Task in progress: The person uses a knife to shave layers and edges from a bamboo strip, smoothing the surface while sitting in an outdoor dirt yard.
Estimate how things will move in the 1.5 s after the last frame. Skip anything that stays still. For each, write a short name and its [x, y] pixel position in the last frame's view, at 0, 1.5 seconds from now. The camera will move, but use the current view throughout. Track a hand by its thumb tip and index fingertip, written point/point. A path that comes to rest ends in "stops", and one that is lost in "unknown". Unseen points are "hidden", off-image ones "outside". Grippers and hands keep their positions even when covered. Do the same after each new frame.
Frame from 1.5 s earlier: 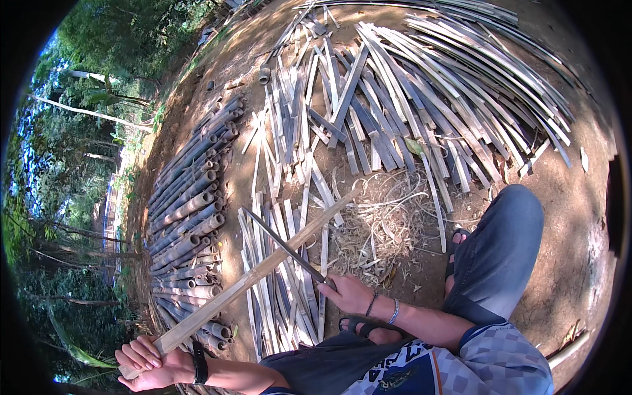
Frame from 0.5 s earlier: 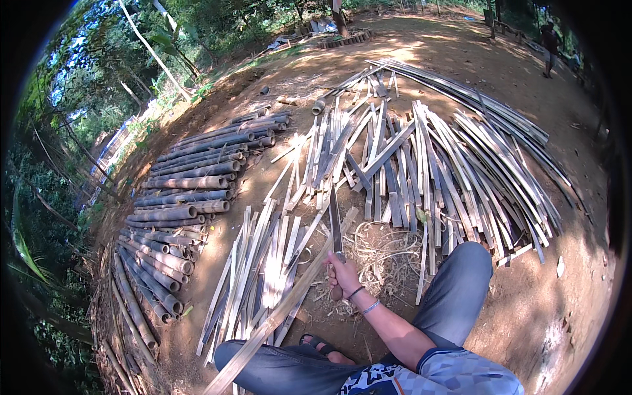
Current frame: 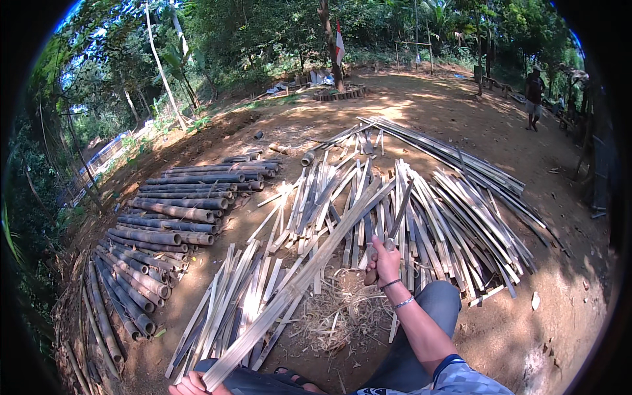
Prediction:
long flat bamboo strip: [308, 274] [395, 196]
long knife with wooden handle: [393, 229] [406, 169]
right hand: [376, 237]/[376, 248] [394, 208]/[397, 213]

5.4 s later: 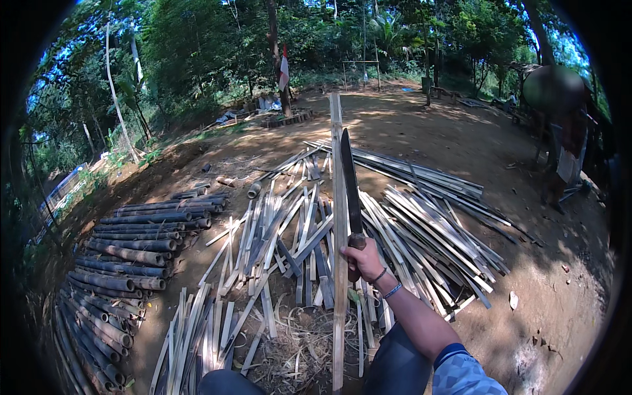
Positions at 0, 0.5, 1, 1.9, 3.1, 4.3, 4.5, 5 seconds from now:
long flat bamboo strip: [341, 237] [343, 237] [330, 237] [182, 348] [201, 343] [213, 337] [207, 338] [203, 335]
long knife with wooden handle: [354, 202] [356, 203] [355, 199] [244, 345] [277, 340] [297, 343] [303, 340] [308, 344]
right hand: [341, 250]/[348, 253] [343, 252]/[352, 256] [334, 240]/[338, 243] [241, 340]/[242, 347] [293, 365]/[301, 375] [302, 355]/[306, 370] stops

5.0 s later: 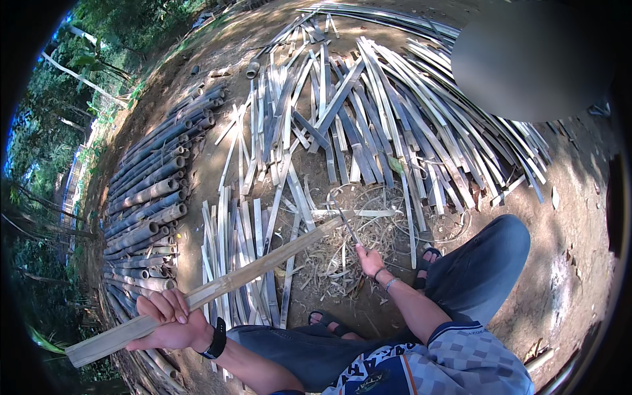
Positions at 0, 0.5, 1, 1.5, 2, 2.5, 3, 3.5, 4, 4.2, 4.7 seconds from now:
long flat bamboo strip: [225, 283] [233, 282] [228, 284] [227, 281] [168, 312] [178, 310] [173, 306] [219, 284] [232, 279] [231, 280] [230, 290]
long knife with wooden handle: [353, 234] [337, 239] [318, 237] [329, 241] [346, 228] [357, 224] [353, 221] [346, 234] [343, 234] [344, 231] [338, 246]
left hand: [125, 347]/[157, 321] [126, 347]/[157, 322] [124, 345]/[155, 321] [127, 338]/[158, 316] [135, 336]/[166, 309] [132, 330]/[164, 300] [132, 326]/[165, 295] [126, 337]/[155, 314] [123, 339]/[153, 314] [114, 349]/[145, 323] [117, 354]/[150, 329]
right hand: [353, 248]/[358, 264] [342, 253]/[348, 270] [333, 256]/[339, 272] [344, 251]/[349, 268] [356, 243]/[361, 260] [368, 234]/[369, 253] [366, 229]/[365, 249] [354, 252]/[356, 265] [350, 251]/[352, 264] [349, 251]/[348, 266] [347, 262]/[348, 278]

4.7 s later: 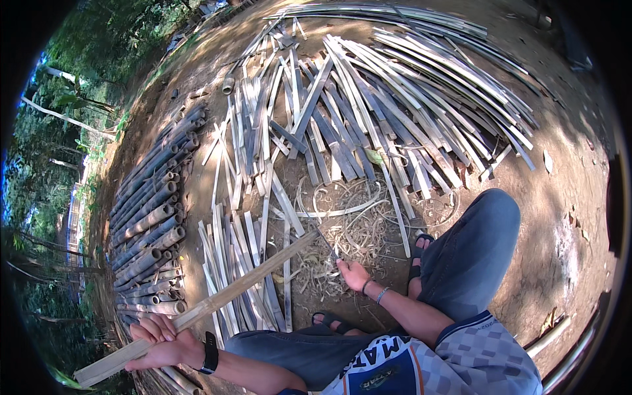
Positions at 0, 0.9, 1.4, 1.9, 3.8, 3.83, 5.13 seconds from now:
long flat bamboo strip: [217, 300] [218, 296] [219, 286] [221, 284] [222, 299] [220, 299] [217, 301]
long knife with wooden handle: [327, 245] [330, 239] [333, 232] [334, 235] [327, 226] [332, 237] [309, 207]
left hand: [125, 367]/[151, 341] [122, 363]/[148, 336] [117, 356]/[146, 328] [116, 349]/[149, 320] [113, 369]/[148, 332] stops
right hand: [337, 260]/[342, 275] [340, 255]/[342, 272] [341, 252]/[342, 268] [344, 249]/[345, 268] [343, 254]/[345, 268] [345, 258]/[349, 271] [330, 242]/[331, 261]

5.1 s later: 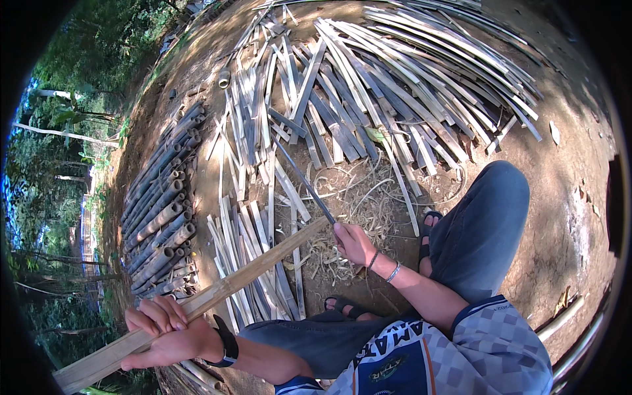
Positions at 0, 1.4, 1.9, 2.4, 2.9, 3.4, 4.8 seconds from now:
long flat bamboo strip: [217, 292] [217, 289] [218, 288] [223, 287] [225, 284] [219, 278] [212, 284]
long knife with wooden handle: [311, 191] [325, 232] [333, 234] [338, 226] [336, 226] [344, 225] [284, 225]
left hand: [122, 365]/[154, 330] [115, 358]/[145, 323] [116, 358]/[147, 324] [116, 360]/[149, 326] [115, 357]/[147, 322] [107, 344]/[139, 314] [113, 347]/[141, 315]
right hand: [335, 225]/[338, 244] [334, 249]/[342, 263] [339, 250]/[347, 263] [344, 245]/[350, 263] [346, 251]/[356, 266] [354, 238]/[356, 259] [320, 252]/[328, 262]

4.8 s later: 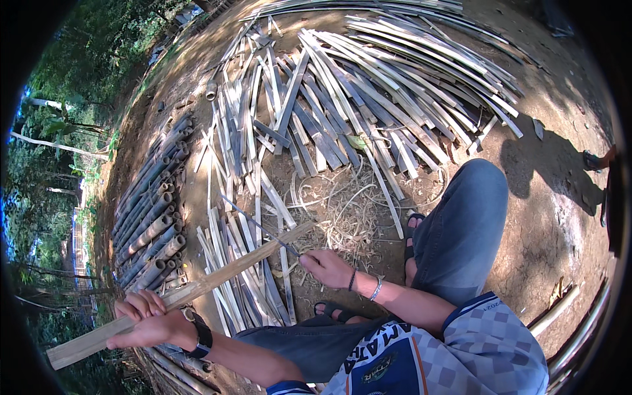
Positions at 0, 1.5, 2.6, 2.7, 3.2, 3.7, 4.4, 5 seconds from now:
long flat bamboo strip: [200, 286] [201, 286] [193, 294] [200, 291] [203, 321] [204, 323] [232, 348] [200, 356]
long knife with wooden handle: [269, 232] [327, 237] [310, 242] [334, 236] [304, 240] [319, 247] [298, 282] [297, 283]
left hand: [108, 347]/[135, 317] [99, 344]/[128, 316] [103, 347]/[131, 324] [99, 342]/[127, 319] outside [123, 393]/[138, 371] outside outside/[154, 391]
right hand: [304, 256]/[313, 266] [336, 251]/[345, 270] [325, 262]/[334, 268] [347, 255]/[361, 264] [320, 262]/[334, 271] [334, 265]/[351, 272] [321, 300]/[334, 306] [317, 298]/[332, 304]

